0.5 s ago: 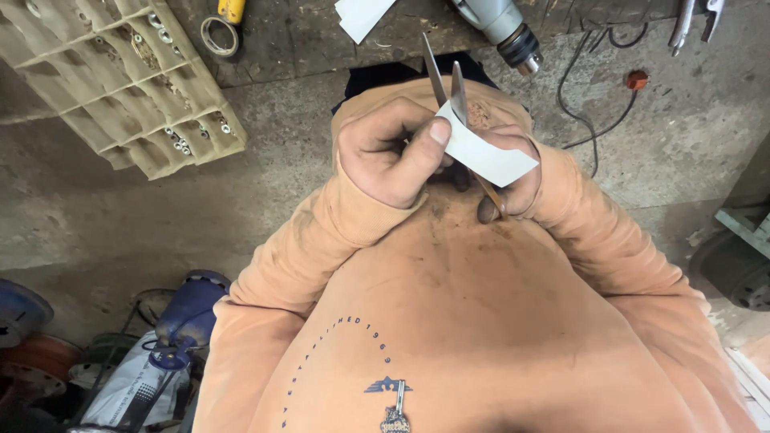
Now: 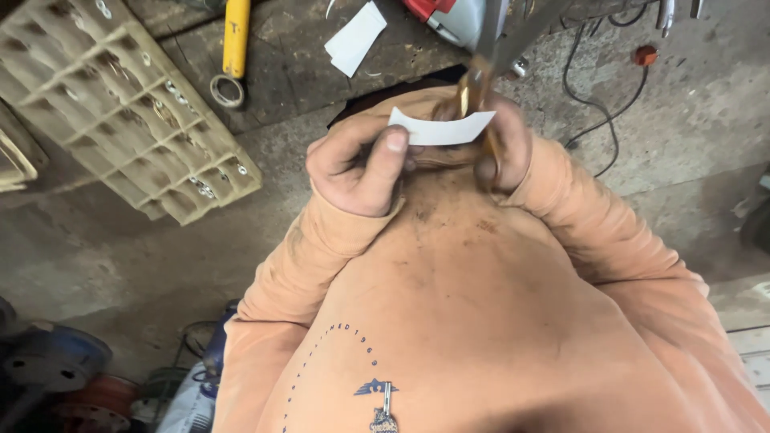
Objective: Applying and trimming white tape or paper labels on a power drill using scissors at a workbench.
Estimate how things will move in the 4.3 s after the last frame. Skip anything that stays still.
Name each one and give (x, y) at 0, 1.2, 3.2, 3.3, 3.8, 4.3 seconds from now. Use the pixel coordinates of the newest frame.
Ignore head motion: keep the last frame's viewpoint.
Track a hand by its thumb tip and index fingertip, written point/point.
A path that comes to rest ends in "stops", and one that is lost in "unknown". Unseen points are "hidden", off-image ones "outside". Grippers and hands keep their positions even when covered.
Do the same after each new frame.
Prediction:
metal scissors with brass-colored handles: (484, 75) outside stops
curved white tape strip: (443, 131) (474, 0) (459, 46) (456, 46) (453, 47) (450, 36)
red and gray Milwaukee power drill: (455, 14) (455, 14) (439, 44) (436, 42) (433, 36) (430, 30)
left hand: (400, 132)/(407, 131) (462, 21)/(442, 14) (470, 22)/(469, 13) (467, 22)/(466, 13) (472, 15)/outside (465, 6)/outside
right hand: (464, 178)/(440, 119) outside (504, 83)/(498, 60) (506, 85)/(499, 63) (507, 90)/(500, 67) (506, 92)/(498, 69)

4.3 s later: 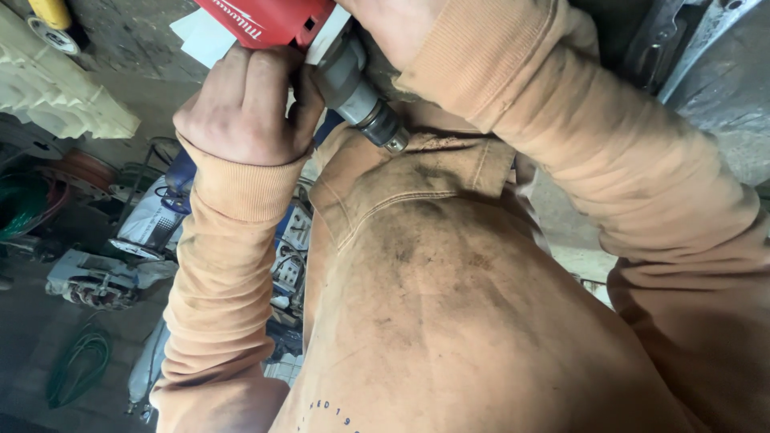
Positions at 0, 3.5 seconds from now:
red and gray Milwaukee power drill: (298, 24) (278, 29)
left hand: (297, 67)/(290, 57) (230, 22)/(230, 22)
right hand: (447, 57)/(431, 30) outside

